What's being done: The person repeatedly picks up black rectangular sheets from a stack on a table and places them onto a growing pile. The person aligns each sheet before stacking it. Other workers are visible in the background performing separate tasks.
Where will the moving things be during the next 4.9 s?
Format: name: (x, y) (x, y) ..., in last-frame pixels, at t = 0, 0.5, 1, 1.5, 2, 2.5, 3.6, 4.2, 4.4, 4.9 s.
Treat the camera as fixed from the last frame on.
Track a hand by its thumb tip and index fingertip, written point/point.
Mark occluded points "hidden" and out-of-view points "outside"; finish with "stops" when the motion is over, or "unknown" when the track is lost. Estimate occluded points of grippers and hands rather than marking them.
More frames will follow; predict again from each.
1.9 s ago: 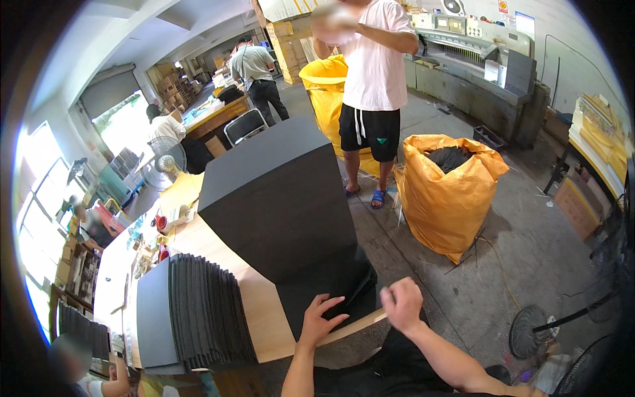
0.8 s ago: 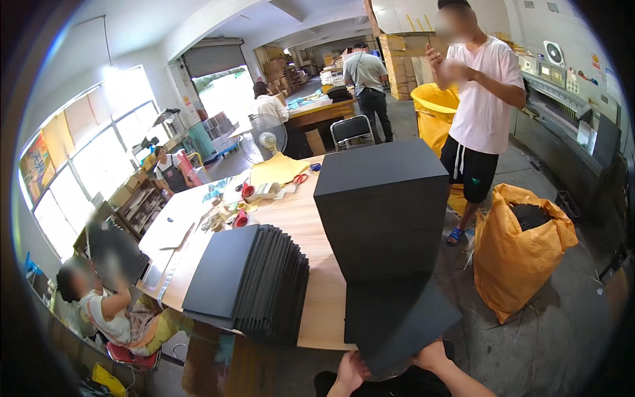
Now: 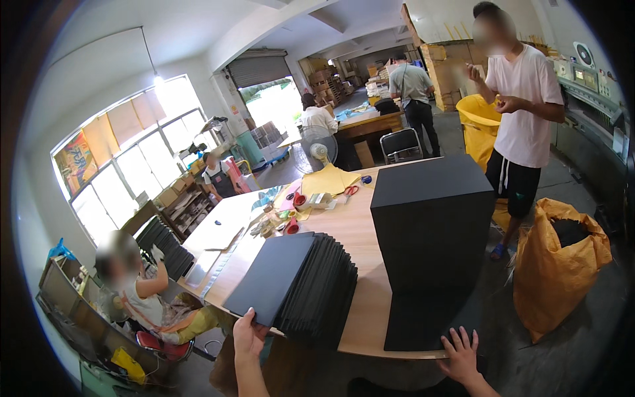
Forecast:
black rectangular sheet: (270, 277) (272, 277) (265, 276) (266, 279) (235, 269) (207, 263) (191, 261) stops
pile of black sheets with uneven edges: (300, 288) (300, 288) (297, 285) (291, 286) (257, 279) (226, 273) (214, 274) stops
left hand: (249, 308)/(255, 306) (246, 325)/(259, 342) (353, 312)/(353, 298) (344, 311)/(344, 296) (305, 300)/(304, 288) (267, 295)/(267, 287) (299, 338)/(295, 335) (358, 391)/(353, 387) (361, 391)/(357, 388) (364, 396)/(360, 392)
right hand: (438, 362)/(445, 341) (464, 351)/(479, 332) (461, 352)/(456, 355) (466, 355)/(464, 357) (484, 358)/(483, 361) (490, 357)/(487, 359) (483, 348)/(474, 349) (480, 331)/(482, 327) (482, 330)/(484, 326) (484, 331)/(487, 328)

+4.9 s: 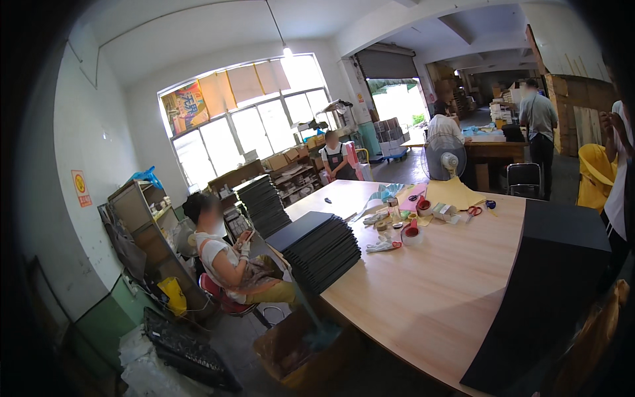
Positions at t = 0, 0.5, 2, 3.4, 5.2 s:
left hand: outside outside outside (446, 368)/(443, 367) (444, 375)/(443, 371)

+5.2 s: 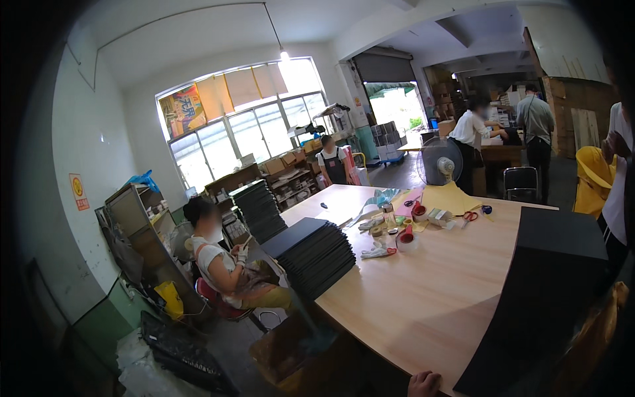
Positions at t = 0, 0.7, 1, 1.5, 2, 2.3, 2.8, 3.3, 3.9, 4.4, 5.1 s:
left hand: (439, 382)/(438, 378) (437, 382)/(437, 377) (437, 381)/(436, 377) (439, 381)/(438, 377) (438, 382)/(438, 378) (452, 386)/(454, 379) (457, 389)/(456, 379) (458, 391)/(453, 378) (457, 395)/(453, 378) (462, 392)/(455, 374) (505, 396)/(507, 393)
right hand: outside outside outside outside outside outside/(529, 396) outside outside outside outside outside

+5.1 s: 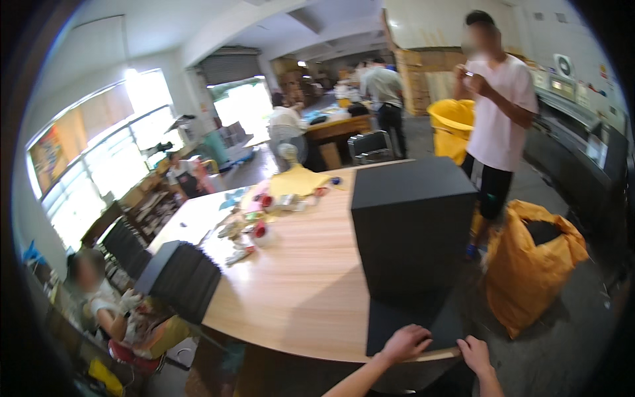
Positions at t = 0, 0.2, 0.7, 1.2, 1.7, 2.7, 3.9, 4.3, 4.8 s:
left hand: (430, 341)/(428, 337) (432, 341)/(430, 334) (436, 352)/(432, 334) (436, 351)/(431, 335) (435, 352)/(431, 336) (432, 352)/(429, 336) (423, 340)/(424, 338) (424, 347)/(425, 334) (423, 346)/(424, 330)
right hand: (459, 342)/(464, 348) (463, 338)/(464, 341) (464, 334)/(466, 332) (463, 336)/(460, 337) (462, 339)/(461, 339) (459, 339)/(458, 343) (458, 330)/(462, 342) (448, 318)/(454, 329) (454, 315)/(455, 328)

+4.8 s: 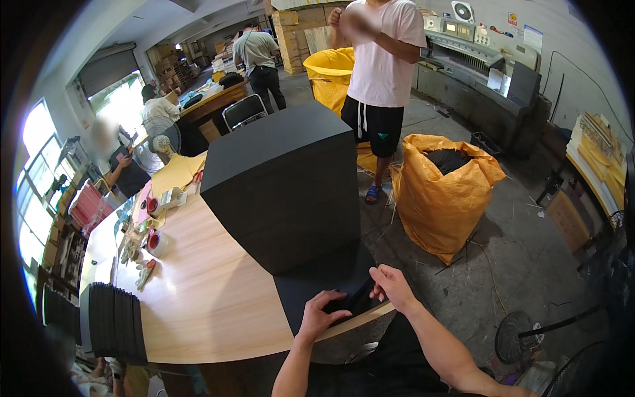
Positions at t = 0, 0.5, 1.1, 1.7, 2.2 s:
right hand: (370, 271)/(377, 284) (369, 271)/(377, 284) (366, 274)/(374, 286) (366, 276)/(374, 287) (379, 291)/(384, 293)

